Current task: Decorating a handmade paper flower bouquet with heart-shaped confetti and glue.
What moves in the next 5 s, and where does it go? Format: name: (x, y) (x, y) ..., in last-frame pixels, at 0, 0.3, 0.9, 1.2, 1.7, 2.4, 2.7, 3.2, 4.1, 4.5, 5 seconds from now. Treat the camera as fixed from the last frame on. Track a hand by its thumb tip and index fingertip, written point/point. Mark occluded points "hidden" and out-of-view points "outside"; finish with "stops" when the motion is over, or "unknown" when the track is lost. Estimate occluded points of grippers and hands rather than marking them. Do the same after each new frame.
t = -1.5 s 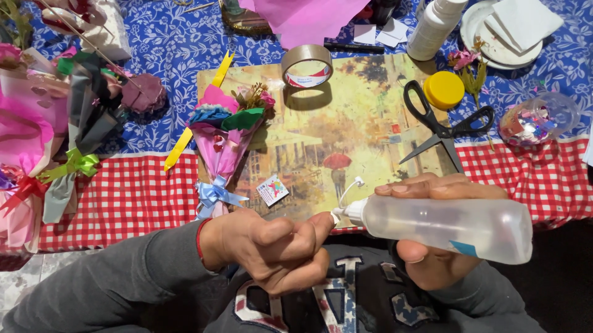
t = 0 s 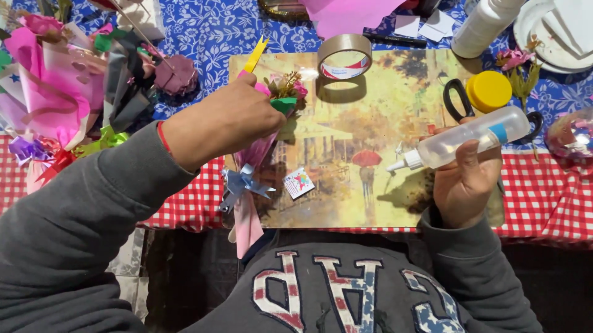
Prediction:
left hand: (262, 128)/(258, 130) (264, 130)/(260, 132) (272, 132)/(272, 128) (237, 118)/(255, 114) (267, 180)/(247, 147) (274, 177)/(250, 143) (268, 176)/(250, 144) (265, 172)/(250, 142) (262, 176)/(248, 147) (254, 175)/(244, 146) (271, 175)/(249, 128)

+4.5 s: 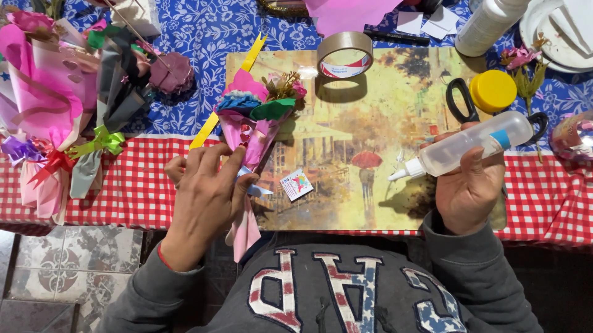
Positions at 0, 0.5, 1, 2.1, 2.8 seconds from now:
pink paper bouquet with blue bow: (251, 145) (251, 145) (251, 145) (251, 150) (126, 133)
left hand: (252, 179)/(242, 149) (269, 180)/(247, 132) (266, 173)/(241, 121) (256, 205)/(264, 178) (152, 228)/(156, 179)
right hand: (480, 148)/(468, 132) (480, 149)/(468, 132) (481, 148)/(468, 132) (491, 141)/(465, 130) (486, 137)/(464, 124)

